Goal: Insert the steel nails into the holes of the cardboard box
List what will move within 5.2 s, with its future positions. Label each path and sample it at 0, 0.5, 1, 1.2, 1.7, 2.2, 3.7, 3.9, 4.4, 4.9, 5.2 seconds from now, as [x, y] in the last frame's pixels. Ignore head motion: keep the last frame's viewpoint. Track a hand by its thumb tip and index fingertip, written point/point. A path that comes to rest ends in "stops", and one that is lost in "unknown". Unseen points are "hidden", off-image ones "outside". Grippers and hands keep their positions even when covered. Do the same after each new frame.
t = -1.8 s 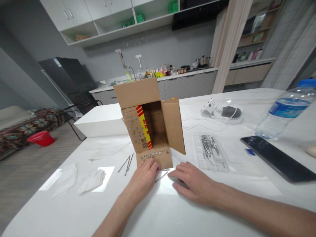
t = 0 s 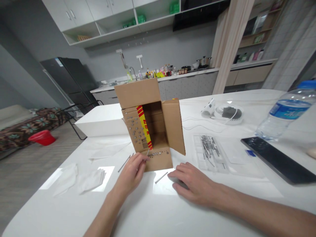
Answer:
steel nail: [150, 157] [150, 158] [152, 161] [151, 162] [151, 165] [152, 167] [147, 185] stops
steel nail: hidden hidden hidden hidden hidden hidden hidden hidden hidden [141, 148] [143, 161]
left hand: [142, 161]/[148, 163] [144, 168]/[150, 171] [147, 171]/[152, 174] [147, 172]/[152, 175] [146, 172]/[149, 175] [146, 175]/[151, 178] [146, 158]/[148, 158] [147, 157]/[149, 157] [146, 157]/[147, 158] [137, 158]/[137, 159] [140, 160]/[142, 159]

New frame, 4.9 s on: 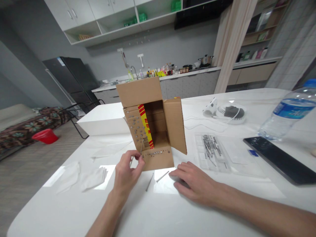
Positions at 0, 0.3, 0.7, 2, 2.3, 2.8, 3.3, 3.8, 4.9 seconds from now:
steel nail: [142, 147] [144, 160] [152, 164] [162, 170] stops
left hand: [139, 157]/[139, 157] [141, 159]/[144, 157] [146, 161]/[149, 161] [157, 170]/[156, 174] [156, 172]/[156, 176] [157, 173]/[157, 176] [155, 161]/[158, 154] [154, 159]/[158, 152] [146, 156]/[149, 155]

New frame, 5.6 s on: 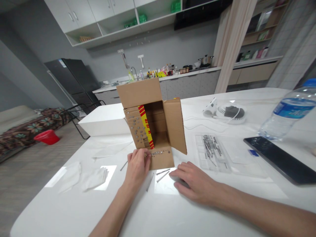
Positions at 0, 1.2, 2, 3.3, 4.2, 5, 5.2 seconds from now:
steel nail: hidden [152, 156] [157, 162] [164, 171] stops
left hand: [146, 155]/[149, 156] [149, 158]/[151, 158] [153, 163]/[156, 165] [159, 169]/[159, 172] [153, 155]/[154, 154] [150, 153]/[152, 154] [148, 155]/[151, 156]

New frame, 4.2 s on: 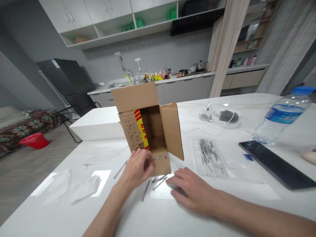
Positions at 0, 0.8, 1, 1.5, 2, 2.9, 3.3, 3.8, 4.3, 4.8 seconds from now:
steel nail: hidden hidden hidden [148, 161] [155, 167] [163, 177] stops
left hand: [149, 161]/[151, 160] [146, 159]/[148, 161] [144, 161]/[147, 162] [145, 160]/[147, 163] [153, 174]/[152, 175] [155, 178]/[156, 181] [156, 178]/[156, 180] [154, 176]/[156, 178] [156, 165]/[158, 164] [152, 159]/[156, 160]

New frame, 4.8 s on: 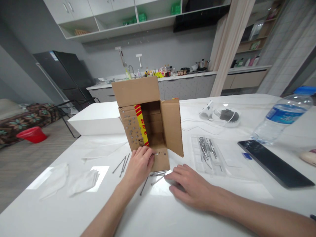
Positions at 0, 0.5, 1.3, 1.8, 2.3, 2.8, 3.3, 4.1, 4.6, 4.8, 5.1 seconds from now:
steel nail: hidden hidden hidden [149, 156] [154, 156] [163, 172] [165, 173] hidden hidden hidden hidden
left hand: [151, 155]/[154, 156] [149, 156]/[152, 155] [148, 156]/[151, 155] [147, 158]/[149, 160] [147, 156]/[149, 159] [157, 171]/[158, 174] [158, 174]/[159, 178] [154, 158]/[158, 155] [154, 157]/[158, 156] [153, 155]/[157, 155] [152, 155]/[156, 154]

